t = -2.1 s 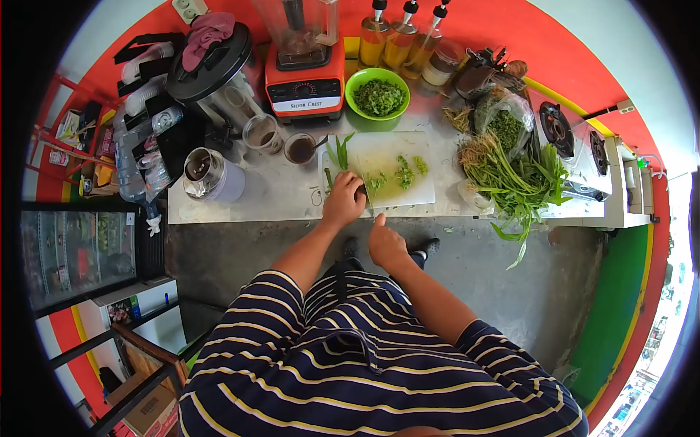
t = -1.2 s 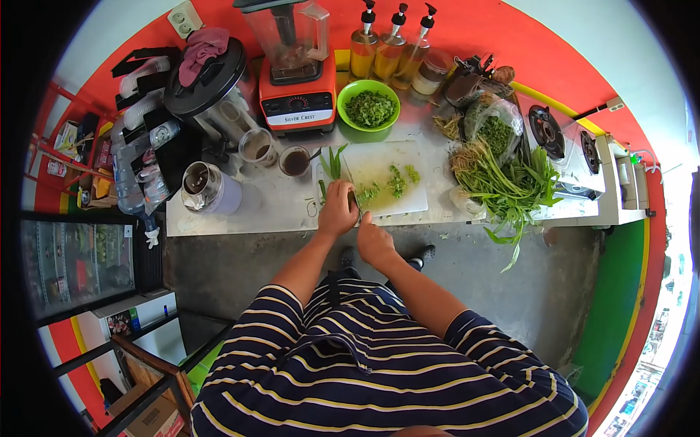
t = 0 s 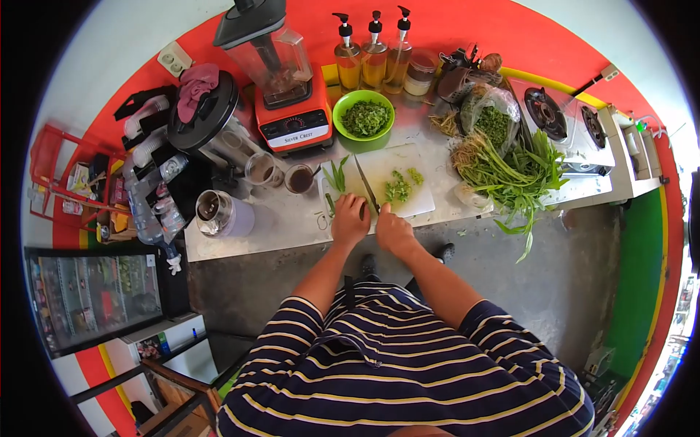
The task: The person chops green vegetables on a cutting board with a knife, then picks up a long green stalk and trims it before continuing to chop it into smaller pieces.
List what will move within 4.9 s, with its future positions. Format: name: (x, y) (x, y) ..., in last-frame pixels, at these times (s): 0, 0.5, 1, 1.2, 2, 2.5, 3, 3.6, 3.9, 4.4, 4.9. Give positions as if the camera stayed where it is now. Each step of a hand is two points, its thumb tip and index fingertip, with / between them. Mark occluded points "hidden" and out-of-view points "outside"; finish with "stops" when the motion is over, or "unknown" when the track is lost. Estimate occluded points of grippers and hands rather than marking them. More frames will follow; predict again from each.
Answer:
kitchen knife: (367, 188) (366, 195) (374, 193) (392, 187) (395, 202) (395, 197) (387, 199) (388, 197) (387, 200) (380, 193) (377, 198)
short green stalk: (330, 202) (330, 202) (330, 202) (329, 203) (331, 207) (375, 196) (371, 198) (367, 203) (363, 206) stops
left hand: (366, 204)/(365, 200) (364, 205)/(363, 201) (360, 211)/(362, 198) (339, 215)/(337, 200) (333, 215)/(330, 211) (380, 197)/(379, 194) (374, 196)/(372, 195) (374, 204)/(369, 199) (368, 204)/(363, 204) stops
right hand: (383, 225)/(388, 212) (379, 230)/(385, 217) (393, 227)/(397, 217) (412, 220)/(417, 209) (419, 223)/(424, 215) (416, 222)/(421, 217) (403, 226)/(411, 221) (412, 221)/(415, 217) (408, 230)/(411, 225) (400, 228)/(404, 219) (390, 236)/(396, 229)

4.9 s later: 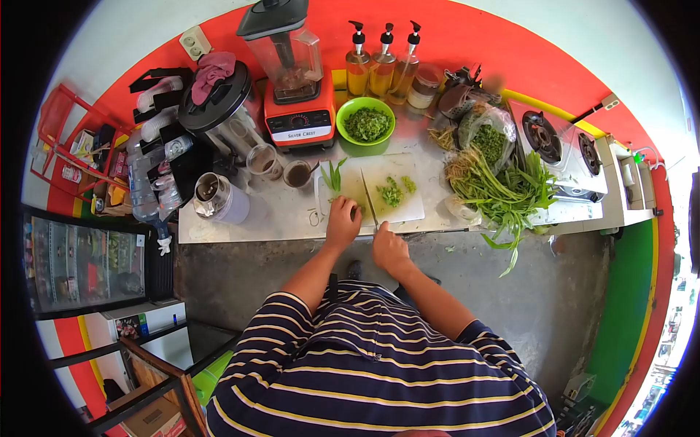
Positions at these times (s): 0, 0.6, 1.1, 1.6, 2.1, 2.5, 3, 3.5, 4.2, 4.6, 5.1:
kitchen knife: (370, 201) (370, 202) (367, 196) (363, 194) (361, 192) (359, 193) (358, 195) (355, 194) (356, 200) stops
right hand: (378, 238)/(385, 232) (379, 237)/(387, 231) (374, 235)/(381, 228) (375, 232)/(381, 223) (376, 230)/(382, 218) (374, 227)/(381, 218) (376, 230)/(381, 217) (374, 229)/(378, 218) (371, 239)/(377, 230) stops

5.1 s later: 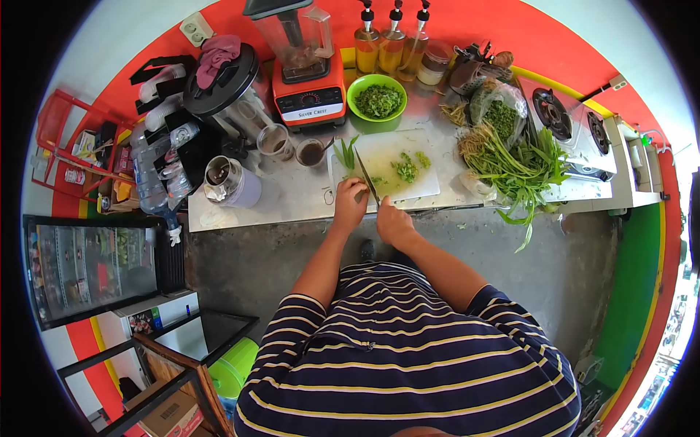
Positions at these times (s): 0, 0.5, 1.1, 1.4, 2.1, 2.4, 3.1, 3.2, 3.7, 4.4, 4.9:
kitchen knife: (369, 178) (371, 177) (401, 191) (426, 183) (424, 173) (421, 176) (399, 172) (396, 172) (393, 168) stops
long green leafy stalk: (349, 154) (349, 154) (354, 160) (373, 171) (385, 171) (386, 179) (379, 185) stops
left hand: (366, 191)/(366, 186) (364, 190)/(360, 180) (355, 188)/(350, 175) (370, 197)/(365, 182) (376, 194)/(373, 183) (372, 187)/(369, 186) (358, 194)/(355, 193) stops
right hand: (385, 216)/(389, 205) (392, 208)/(395, 199) (424, 215)/(422, 203) (441, 206)/(443, 196) (442, 198)/(443, 191) (438, 202)/(440, 196) (408, 201)/(415, 195) (407, 200)/(413, 195) (403, 198)/(408, 189) (396, 198)/(406, 193) (394, 198)/(403, 191)

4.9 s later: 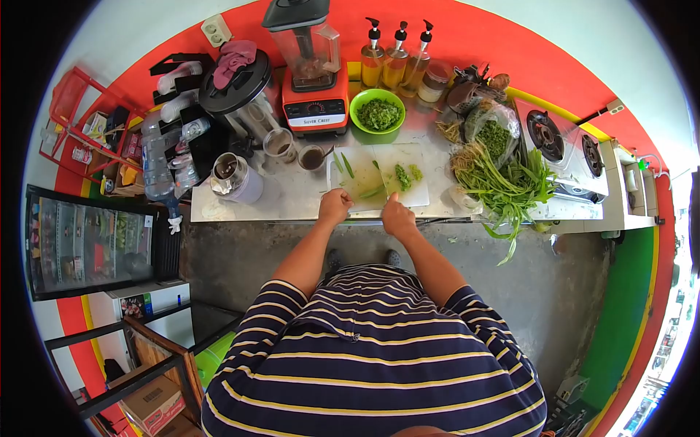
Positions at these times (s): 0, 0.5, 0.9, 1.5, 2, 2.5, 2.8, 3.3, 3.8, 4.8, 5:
kitchen knife: (383, 178) (381, 173) (380, 175) (378, 181) (376, 181) (382, 177) (395, 176) (377, 182) (373, 181) (406, 174) (405, 177)
long green leafy stalk: (370, 193) (369, 193) (369, 194) (368, 194) (368, 194) (370, 193) (374, 194) (371, 190) (371, 193) (394, 178) (391, 180)
left hand: (351, 202)/(347, 199) (351, 202)/(348, 199) (351, 202)/(348, 199) (351, 201)/(348, 199) (351, 201)/(348, 199) (362, 196)/(367, 187) (373, 194)/(376, 187) (373, 192)/(373, 186) (370, 194)/(370, 188) (395, 178)/(396, 176) (393, 179)/(393, 177)
right hand: (385, 206)/(394, 200) (387, 201)/(395, 197) (384, 201)/(394, 197) (383, 212)/(392, 206) (383, 212)/(392, 205) (388, 206)/(397, 204) (397, 205)/(407, 203) (383, 211)/(393, 209) (383, 211)/(388, 203) (406, 204)/(414, 204) (400, 207)/(409, 208)

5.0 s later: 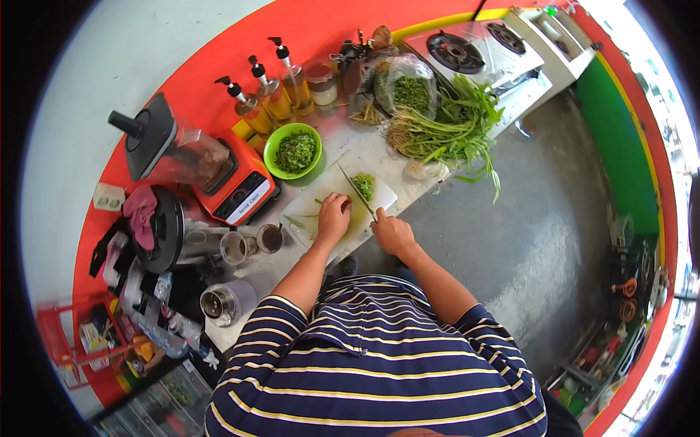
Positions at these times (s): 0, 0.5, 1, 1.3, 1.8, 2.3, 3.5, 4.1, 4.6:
kitchen knife: (359, 193) (362, 205) (361, 201) (360, 204) (360, 208) (357, 205) (354, 198) (350, 203) (347, 203)
long green leafy stalk: (349, 204) (355, 207) (353, 209) (353, 209) (354, 208) (351, 208) (349, 208) (349, 217) (344, 225)
left hand: (350, 202)/(349, 200) (358, 205)/(358, 201) (355, 209)/(356, 202) (356, 208)/(356, 201) (354, 208)/(356, 201) (353, 207)/(353, 203) (348, 210)/(348, 205) (348, 216)/(345, 212) (338, 227)/(333, 227)
right hand: (374, 222)/(383, 216) (371, 234)/(380, 229) (371, 231)/(375, 229) (369, 229)/(376, 228) (369, 234)/(375, 231) (366, 239)/(371, 234) (378, 230)/(379, 218) (377, 226)/(378, 216) (376, 224)/(374, 214)

